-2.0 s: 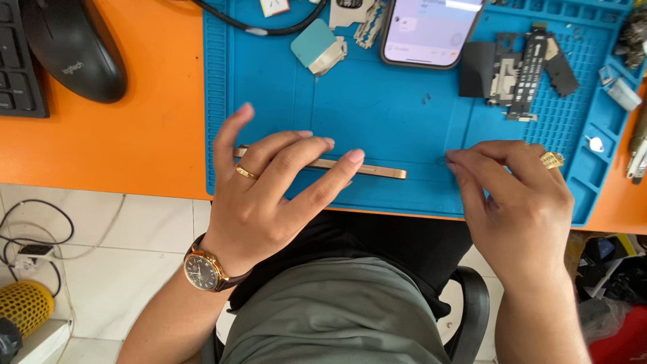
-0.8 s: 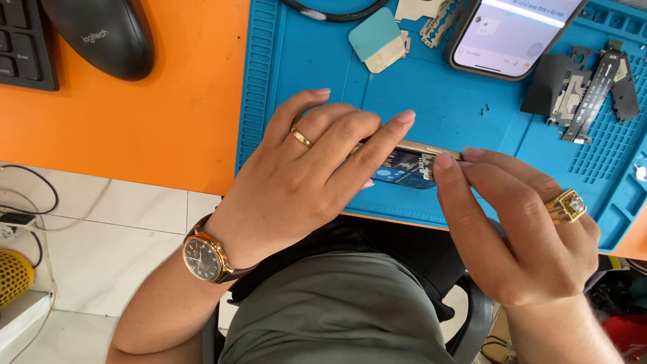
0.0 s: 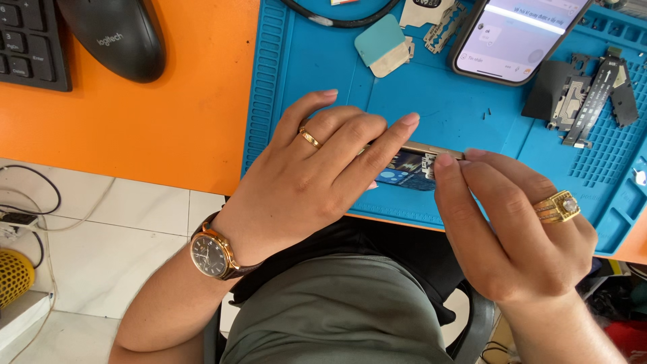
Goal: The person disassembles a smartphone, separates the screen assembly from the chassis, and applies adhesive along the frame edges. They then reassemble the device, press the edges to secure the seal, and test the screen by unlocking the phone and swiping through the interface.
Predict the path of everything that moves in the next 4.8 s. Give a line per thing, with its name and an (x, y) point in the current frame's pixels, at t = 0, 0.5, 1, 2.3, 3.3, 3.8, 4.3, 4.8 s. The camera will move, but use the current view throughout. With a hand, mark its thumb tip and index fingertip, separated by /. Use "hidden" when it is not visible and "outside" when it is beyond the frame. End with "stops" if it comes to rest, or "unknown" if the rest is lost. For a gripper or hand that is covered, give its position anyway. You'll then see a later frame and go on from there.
gold-framed smartphone: (386, 162) (386, 163) (380, 162) (384, 167) (379, 178) (391, 187) (381, 192) (382, 193)
double-edge razor blade: (429, 166) (425, 167) (427, 164) (429, 172) (409, 162) (497, 166) (505, 161) (505, 161)
left hand: (383, 143)/(410, 124) (385, 148)/(415, 128) (379, 160)/(408, 123) (385, 159)/(408, 129) (382, 162)/(393, 146) (392, 194)/(399, 201) (387, 204)/(393, 214) (392, 209)/(396, 214)
right hand: (443, 165)/(438, 171) (439, 165)/(433, 166) (441, 171)/(441, 163) (452, 172)/(450, 177) (419, 171)/(430, 176) (508, 172)/(513, 168) (487, 230)/(471, 231) (477, 222)/(468, 230)

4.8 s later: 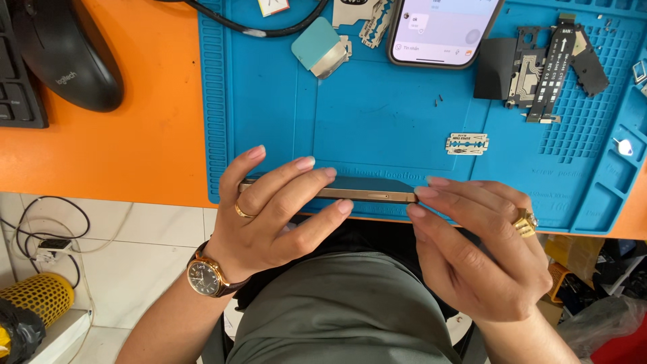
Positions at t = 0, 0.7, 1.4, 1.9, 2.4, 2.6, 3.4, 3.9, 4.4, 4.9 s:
gold-framed smartphone: (330, 191) (333, 194) (340, 163) (334, 180) (331, 191) (333, 193) (335, 195) (327, 191) (340, 195) (339, 185)
yellow glue tube with blue cap: hidden hidden hidden hidden hidden hidden outside (585, 188) (585, 181) (585, 181)
left hand: (349, 205)/(343, 210) (356, 207)/(360, 213) (362, 184)/(354, 163) (363, 187)/(353, 191) (363, 205)/(343, 213) (366, 206)/(350, 214) (361, 212)/(353, 218) (374, 210)/(356, 214) (384, 237)/(369, 222) (383, 219)/(366, 206)
right hand: (424, 211)/(415, 220) (422, 216)/(421, 223) (439, 187)/(432, 185) (443, 204)/(433, 205) (539, 205)/(519, 192) (603, 150)/(576, 123) outside (645, 210)/(625, 188) (485, 250)/(477, 236) (437, 231)/(426, 207)

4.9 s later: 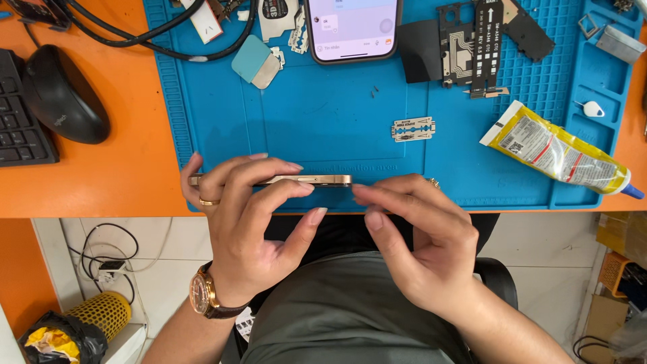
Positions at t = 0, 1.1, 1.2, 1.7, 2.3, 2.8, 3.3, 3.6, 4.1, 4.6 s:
gold-framed smartphone: (275, 181) (274, 176) (275, 175) (277, 171) (258, 171) (226, 167) (207, 166) (212, 168) (209, 169) (220, 196)
left hand: (321, 209)/(307, 198) (318, 197)/(308, 188) (311, 195)/(307, 190) (281, 208)/(308, 181) (265, 212)/(283, 177) (219, 219)/(197, 158) (215, 229)/(180, 172) (219, 230)/(187, 176) (221, 231)/(177, 179) (228, 250)/(197, 201)
right hand: (371, 215)/(359, 194) (362, 203)/(353, 193) (362, 203)/(355, 194) (363, 199)/(353, 196) (360, 190)/(350, 189) (302, 180)/(298, 169) (275, 174)/(273, 161) (281, 170)/(278, 158) (269, 169)/(270, 156) (293, 204)/(292, 199)

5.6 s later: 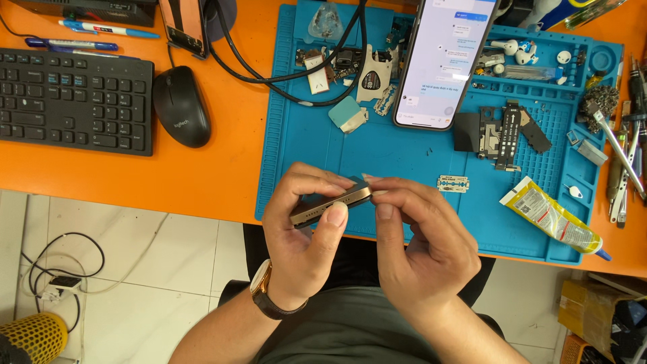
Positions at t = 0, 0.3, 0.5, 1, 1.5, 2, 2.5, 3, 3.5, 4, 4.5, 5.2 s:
gold-framed smartphone: (330, 204) (330, 204) (329, 201) (330, 197) (328, 190) (306, 205) (384, 290) (375, 269) stops
double-edge razor blade: (453, 184) (453, 184) (453, 184) (453, 184) (453, 184) (453, 184) (453, 184) (426, 210) (387, 232) (378, 233) (375, 231) (370, 230)
left hand: (341, 209)/(341, 199) (341, 207)/(341, 197) (338, 204)/(338, 194) (338, 199)/(338, 190) (335, 193)/(335, 184) (225, 218)/(259, 210) (353, 261)/(425, 296) (345, 246)/(410, 260) (347, 244)/(408, 267) (347, 243)/(405, 270) (350, 248)/(396, 267) (350, 247)/(397, 284)
right hand: (385, 200)/(375, 202) (379, 194)/(370, 193) (377, 194)/(370, 191) (368, 192)/(364, 184) (383, 192)/(374, 185) (351, 215)/(347, 202) (417, 235)/(410, 216) (430, 219)/(431, 201) (394, 235)/(391, 232) (397, 235)/(385, 235) (380, 238)/(378, 228) (377, 234)/(376, 230)

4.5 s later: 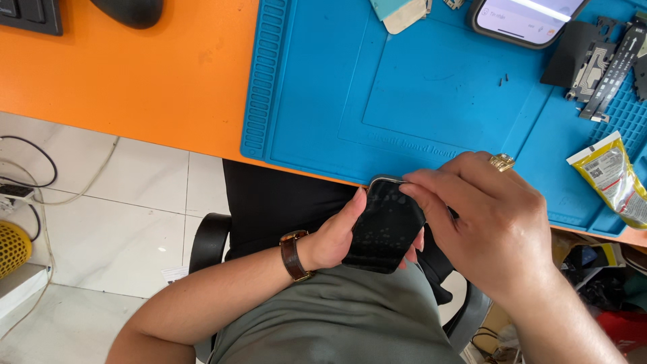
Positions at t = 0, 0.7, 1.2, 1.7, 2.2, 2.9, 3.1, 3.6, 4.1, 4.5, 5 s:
gold-framed smartphone: (384, 225) (386, 226) (392, 240) (428, 149) (412, 165) (406, 164) (403, 163) (400, 162) (400, 160) (396, 152) (381, 120)
double-edge razor blade: (403, 183) (398, 182) (475, 159) (496, 128) stops
left hand: (360, 196)/(412, 223) (361, 195)/(413, 242) (359, 216)/(435, 234) (457, 234)/(418, 65) (461, 231)/(409, 98) (475, 217)/(403, 88) (475, 218)/(402, 86) (475, 214)/(400, 86) (475, 209)/(395, 84) (458, 207)/(388, 81) (411, 186)/(349, 66)
right hand: (412, 194)/(410, 181) (410, 190)/(408, 184) (476, 170)/(490, 157) (428, 228)/(436, 185) (428, 220)/(428, 175) (424, 209)/(423, 165) (417, 207)/(422, 168) (412, 216)/(414, 165) (410, 220)/(410, 167) (409, 210)/(413, 162) (392, 211)/(422, 132)

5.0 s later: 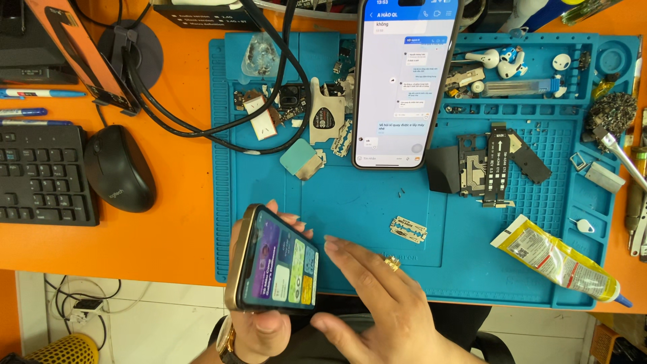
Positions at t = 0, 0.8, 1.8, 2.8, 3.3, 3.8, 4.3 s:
gold-framed smartphone: (275, 263) (282, 315) (269, 259) (281, 254) (280, 250) (287, 245) (279, 245)
left hand: (267, 328)/(268, 215) (289, 362)/(275, 261) (228, 303)/(286, 221) (228, 246)/(281, 205) (220, 252)/(282, 206) (242, 259)/(290, 207) (223, 251)/(286, 205)
right hand: (313, 324)/(330, 252) (312, 354)/(318, 263) (334, 323)/(322, 252) (393, 293)/(399, 299) (402, 274)/(398, 257) (398, 263)/(401, 227) (394, 261)/(399, 223)

